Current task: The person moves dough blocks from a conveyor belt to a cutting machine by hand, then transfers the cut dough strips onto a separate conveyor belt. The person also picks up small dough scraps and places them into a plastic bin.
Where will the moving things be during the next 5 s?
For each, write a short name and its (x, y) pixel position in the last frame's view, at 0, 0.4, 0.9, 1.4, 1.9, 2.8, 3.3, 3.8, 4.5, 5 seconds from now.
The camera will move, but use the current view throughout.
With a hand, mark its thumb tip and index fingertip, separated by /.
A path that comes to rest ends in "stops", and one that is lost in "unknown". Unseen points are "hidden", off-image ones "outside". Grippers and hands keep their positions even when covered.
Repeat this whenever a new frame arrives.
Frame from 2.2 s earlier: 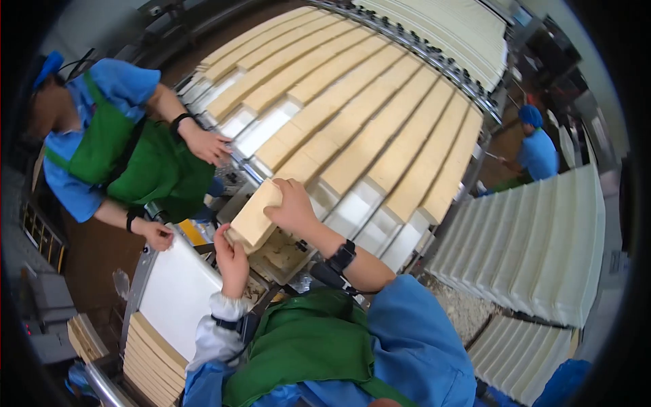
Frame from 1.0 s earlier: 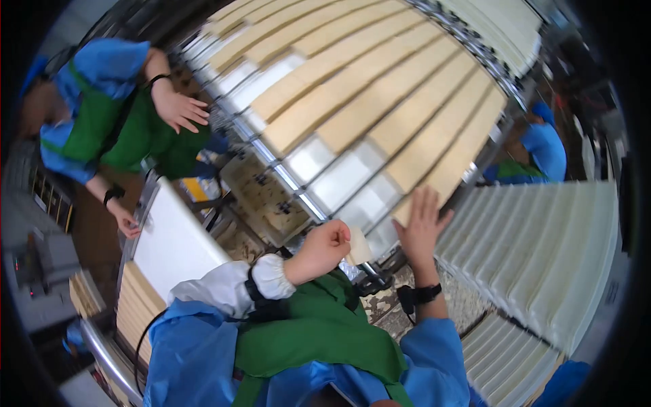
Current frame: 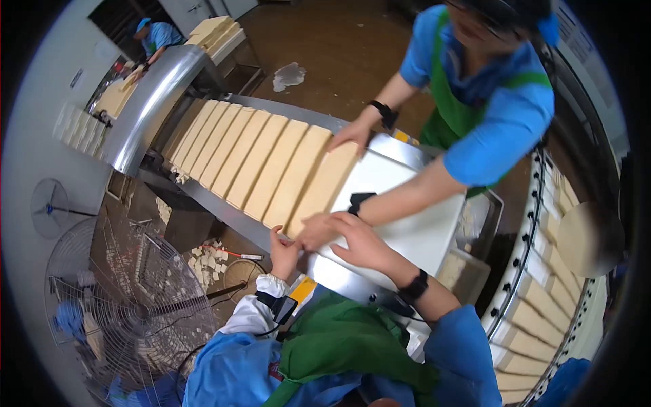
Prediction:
long pale dough block: (298, 178) (292, 183) (295, 184) (372, 230) (418, 259) (503, 367) (498, 364) (513, 371) stops
small square dough scrap: hidden hidden hidden hidden hidden hidden (471, 347) (465, 309) hidden hidden
left hand: (298, 243)/(283, 228) (284, 231)/(268, 216) (291, 231)/(274, 212) (327, 253)/(327, 223) (361, 259)/(367, 232) (482, 365)/(493, 342) (473, 349)/(482, 337) (465, 308)/(474, 291) (458, 311)/(470, 294) (352, 268)/(345, 251)
right hand: (333, 246)/(329, 221) (299, 147)/(311, 128) (308, 142)/(322, 131) (394, 225)/(425, 207) (439, 267)/(444, 251) (494, 371)/(502, 367) (482, 361)/(499, 360) (458, 405)/(480, 403) (464, 392)/(490, 393) (419, 306)/(418, 289)

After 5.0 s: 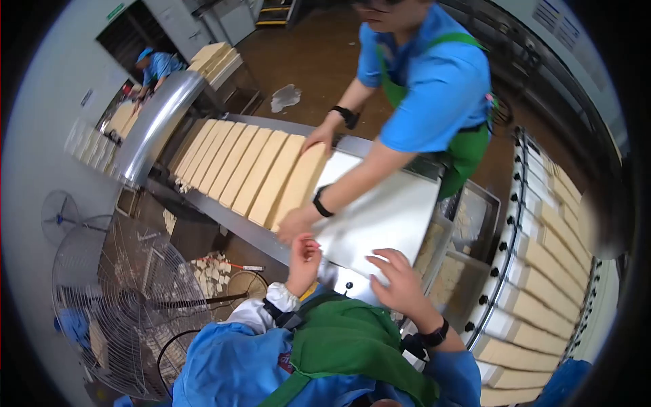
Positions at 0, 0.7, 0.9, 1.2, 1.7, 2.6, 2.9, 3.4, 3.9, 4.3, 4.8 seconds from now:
long pale dough block: (277, 180) (283, 188) (282, 190) (299, 193) (345, 228) (493, 321) (501, 326) (487, 319) (486, 381) (497, 385) (504, 380)
small square dough scrap: hidden hidden hidden hidden hidden hidden hidden (466, 304) (470, 377) (480, 371) (493, 360)
left hand: (320, 251)/(311, 234) (275, 226)/(258, 209) (273, 224)/(257, 208) (281, 226)/(270, 207) (309, 236)/(310, 209) (470, 332)/(489, 301) (479, 323)/(490, 297) (465, 308)/(477, 293) (467, 377)/(472, 380) (480, 377)/(479, 379) (483, 360)/(490, 359)
right hand: (376, 279)/(371, 260) (285, 159)/(296, 142) (286, 149)/(296, 138) (313, 160)/(331, 148) (365, 243)/(381, 219) (502, 334)/(509, 319) (501, 331)/(509, 330) (490, 324)/(502, 323) (486, 382)/(495, 376) (494, 389)/(502, 390) (483, 384)/(492, 380)

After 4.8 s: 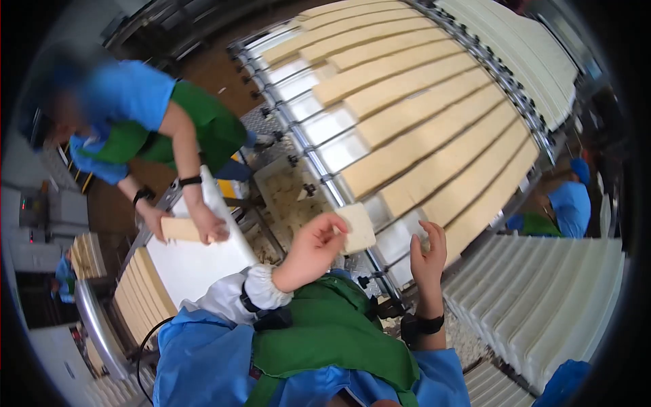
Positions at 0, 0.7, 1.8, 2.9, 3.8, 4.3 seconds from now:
long pale dough block: (156, 285) (156, 285) (173, 276) (274, 153) (285, 141) (340, 149)
small square dough scrap: hidden hidden hidden hidden (250, 160) (304, 157)
left hand: (342, 240)/(344, 233) (180, 290)/(174, 288) (177, 308)/(169, 305) (240, 190)/(220, 163) (252, 159)/(250, 150) (306, 169)/(302, 151)
right hand: (415, 237)/(422, 223) (204, 246)/(198, 237) (152, 253)/(151, 237) (320, 142)/(312, 112) (295, 137)/(310, 129) (358, 148)/(365, 136)

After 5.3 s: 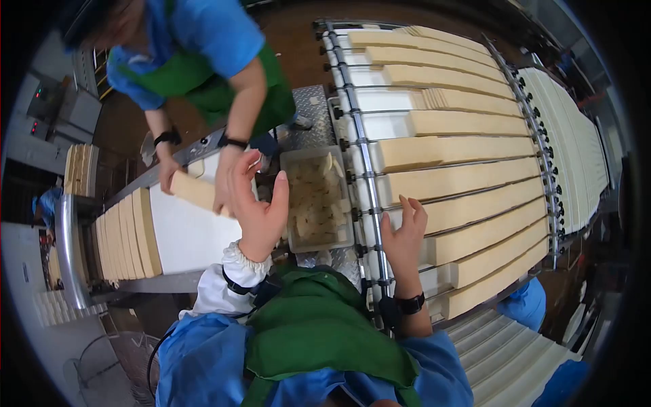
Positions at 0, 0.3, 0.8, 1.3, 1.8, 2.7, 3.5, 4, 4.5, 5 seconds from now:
long pale dough block: (145, 232) (145, 232) (145, 232) (164, 235) (191, 231) (358, 302) (412, 297) (405, 298) (430, 295) (430, 295)
small square dough scrap: hidden hidden hidden hidden hidden hidden (367, 307) (356, 308) (321, 246) hidden
left hand: (278, 176)/(255, 153) (203, 229)/(186, 218) (165, 270)/(148, 272) (160, 268)/(150, 265) (175, 268)/(165, 252) (298, 330)/(312, 290) (375, 321)/(376, 290) (358, 311)/(367, 286) (304, 256)/(308, 230) (310, 276)/(315, 260)
right hand: (387, 216)/(401, 198) (323, 213)/(329, 193) (165, 218)/(161, 204) (141, 212)/(140, 195) (184, 200)/(199, 175) (404, 312)/(417, 286) (403, 315)/(415, 311) (372, 314)/(411, 295) (430, 319)/(464, 301) (430, 300)/(468, 295)

